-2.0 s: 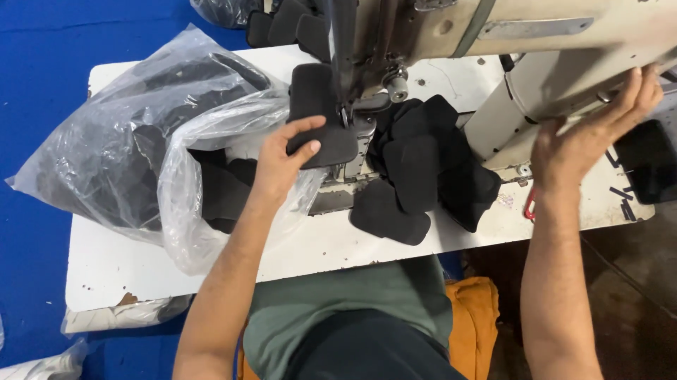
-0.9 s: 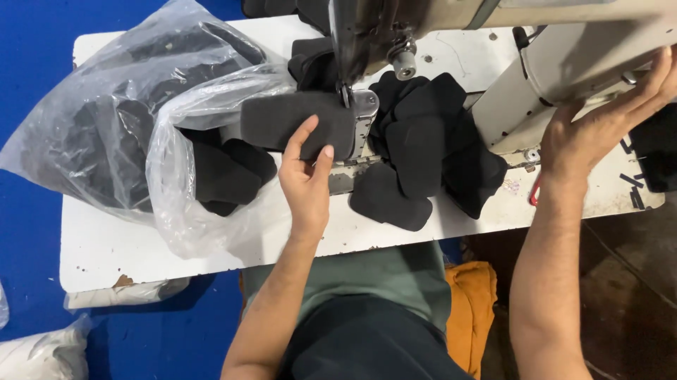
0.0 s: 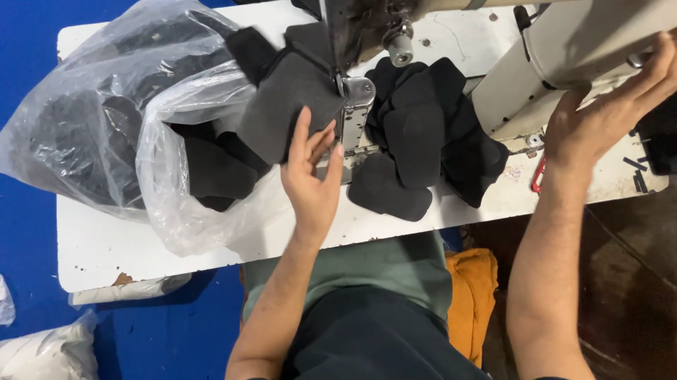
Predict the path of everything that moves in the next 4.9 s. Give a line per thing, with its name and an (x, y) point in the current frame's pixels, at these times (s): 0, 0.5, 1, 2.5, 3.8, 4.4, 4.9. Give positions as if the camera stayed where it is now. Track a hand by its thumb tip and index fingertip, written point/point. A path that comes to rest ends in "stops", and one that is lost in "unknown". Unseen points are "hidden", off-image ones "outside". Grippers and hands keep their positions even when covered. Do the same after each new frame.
dark grey padded fabric piece: (291, 106) (313, 133) (305, 109) (365, 97) stops
dark grey padded fabric piece: (219, 171) (219, 171) (219, 171) (267, 164) (321, 180) (304, 93) (310, 84)
black fabric shoe tongue piece: (415, 145) (415, 145) (415, 145) (336, 204) hidden hidden hidden
left hand: (340, 148)/(307, 109) (377, 182)/(340, 139) (363, 156)/(334, 118) (258, 185)/(250, 163) (323, 213)/(322, 190) (303, 127)/(303, 92) (303, 117)/(307, 85)
right hand: (579, 88)/(653, 51) (568, 101)/(640, 61) (553, 96)/(616, 61) (370, 226)/(369, 197) (354, 197)/(349, 181) (368, 113)/(380, 71) (577, 106)/(623, 65)

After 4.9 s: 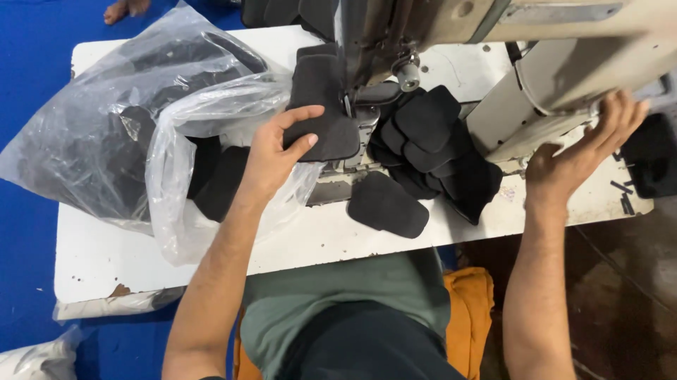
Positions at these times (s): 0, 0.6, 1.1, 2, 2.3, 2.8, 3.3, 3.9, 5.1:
dark grey padded fabric piece: (323, 111) (317, 88) (306, 148) (304, 135) (311, 157) (312, 144) (299, 110) (352, 130) (352, 130)
dark grey padded fabric piece: (222, 185) (222, 185) (222, 185) (222, 185) (222, 185) (222, 185) (222, 185) (237, 186) (315, 205)
black fabric shoe tongue piece: (428, 118) (428, 118) (428, 118) (428, 118) (428, 118) (428, 118) (428, 118) (419, 129) (347, 208)
left hand: (316, 140)/(320, 112) (316, 122)/(314, 89) (337, 171)/(321, 140) (348, 172)/(314, 134) (372, 212)/(327, 164) (386, 199)/(339, 152) (305, 135)/(275, 107) (249, 184)/(227, 162) (308, 246)/(301, 230)
right hand: (571, 134)/(611, 97) (574, 116)/(642, 82) (563, 117)/(628, 86) (567, 126)/(621, 101) (564, 124)/(613, 102) (561, 125)/(605, 95) (529, 111)/(573, 82) (413, 133)/(417, 120) (363, 240)/(361, 225)

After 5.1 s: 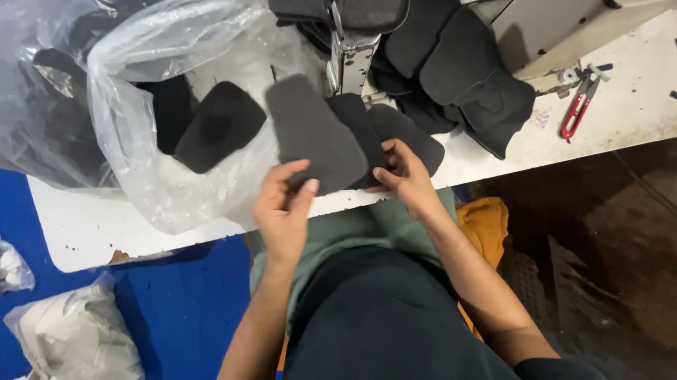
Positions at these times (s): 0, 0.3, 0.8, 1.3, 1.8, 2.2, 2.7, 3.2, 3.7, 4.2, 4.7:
dark grey padded fabric piece: (315, 135) (339, 141) (345, 142) (336, 142) (290, 53) outside outside outside (246, 63) (247, 19) (259, 48)
left hand: (312, 181)/(302, 162) (333, 177)/(332, 161) (337, 176)/(337, 158) (341, 182)/(333, 149) (326, 100)/(311, 52) (302, 58)/(302, 6) (305, 43)/outside (305, 18)/outside (322, 89)/(297, 39) (324, 54)/(292, 3) (343, 105)/(292, 47)
right hand: (376, 167)/(374, 150) (383, 158)/(369, 146) (374, 158)/(367, 148) (377, 158)/(367, 141) (362, 63)/outside outside outside outside outside outside (675, 2)/outside

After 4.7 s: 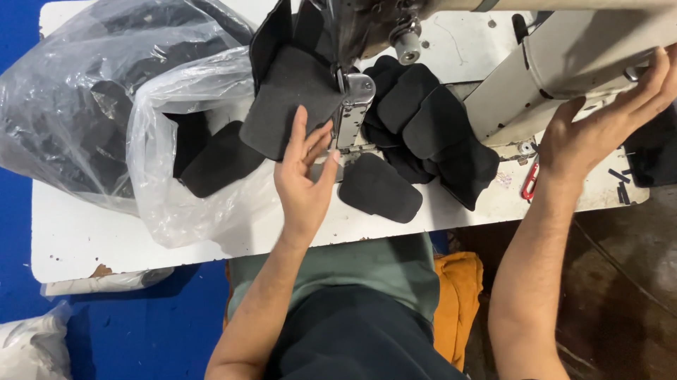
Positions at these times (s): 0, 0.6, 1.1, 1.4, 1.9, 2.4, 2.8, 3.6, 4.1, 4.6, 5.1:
dark grey padded fabric piece: (293, 106) (320, 114) (324, 96) (368, 95) (368, 95) (368, 95) (368, 95) (368, 95) hidden hidden hidden
dark grey padded fabric piece: (222, 160) (222, 160) (222, 160) (222, 160) (230, 155) (237, 149) (337, 194) (338, 198) (313, 131) (316, 96) (317, 88)
black fabric shoe tongue piece: (434, 122) (434, 122) (434, 122) (434, 122) (485, 106) (352, 200) hidden hidden hidden hidden hidden
left hand: (337, 155)/(303, 110) (388, 172)/(347, 120) (347, 147)/(325, 110) (297, 95)/(283, 58) (251, 171)/(242, 151) (248, 171)/(251, 161) (327, 214)/(324, 202) (316, 225)/(312, 204) (322, 171)/(314, 135) (314, 132)/(315, 97) (313, 125)/(317, 90)
right hand: (576, 107)/(653, 62) (587, 106)/(669, 58) (556, 106)/(622, 78) (470, 145)/(457, 106) (509, 131)/(508, 118) (377, 213)/(380, 188) (361, 209)/(356, 195) (357, 210)/(353, 196) (348, 139)/(358, 100) (412, 111)/(416, 65) (570, 92)/(655, 68)

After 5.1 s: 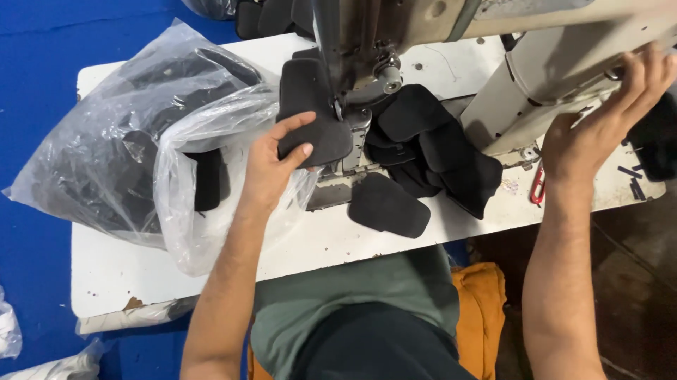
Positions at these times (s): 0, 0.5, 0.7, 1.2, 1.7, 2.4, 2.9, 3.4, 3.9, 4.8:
dark grey padded fabric piece: (313, 113) (292, 104) (283, 133) (282, 123) (278, 112) (309, 154) (312, 138) (345, 115) stops
dark grey padded fabric piece: (207, 179) (207, 179) (207, 179) (207, 179) (207, 179) (207, 179) (207, 179) (207, 179) (197, 186) (352, 194)
black fabric shoe tongue piece: (413, 113) (413, 113) (413, 113) (413, 113) (413, 113) (413, 113) (413, 113) (412, 112) (430, 149) (365, 230)
left hand: (312, 146)/(313, 115) (310, 132)/(297, 103) (321, 162)/(306, 136) (319, 141)/(309, 117) (323, 137)/(301, 107) (380, 199)/(337, 158) (361, 176)/(331, 141) (312, 160)/(283, 134) (212, 202)/(191, 185) (356, 201)/(354, 169)
right hand: (555, 90)/(629, 59) (583, 103)/(642, 49) (577, 110)/(635, 57) (572, 108)/(630, 66) (575, 109)/(632, 65) (570, 102)/(621, 72) (539, 107)/(599, 91) (436, 136)/(431, 116) (468, 171)/(466, 164) (376, 218)/(372, 213)

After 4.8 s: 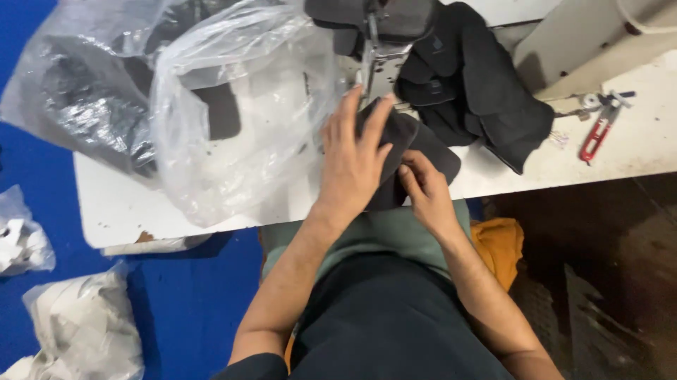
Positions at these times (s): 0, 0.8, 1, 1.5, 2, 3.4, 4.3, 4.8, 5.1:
dark grey padded fabric piece: (389, 139) (362, 162) (364, 158) (372, 155) (369, 166) (336, 22) (314, 57) (311, 34) (305, 26)
left hand: (383, 147)/(385, 107) (352, 187)/(348, 167) (353, 182)/(349, 162) (345, 189)/(339, 166) (359, 204)/(363, 182) (327, 70)/(330, 29) (354, 97)/(335, 58) (359, 69)/(340, 32) (358, 68)/(336, 26)
right hand: (401, 168)/(396, 161) (391, 178)/(386, 158) (392, 177)/(385, 158) (392, 177)/(389, 156) (396, 189)/(389, 171) (666, 3)/outside outside outside outside

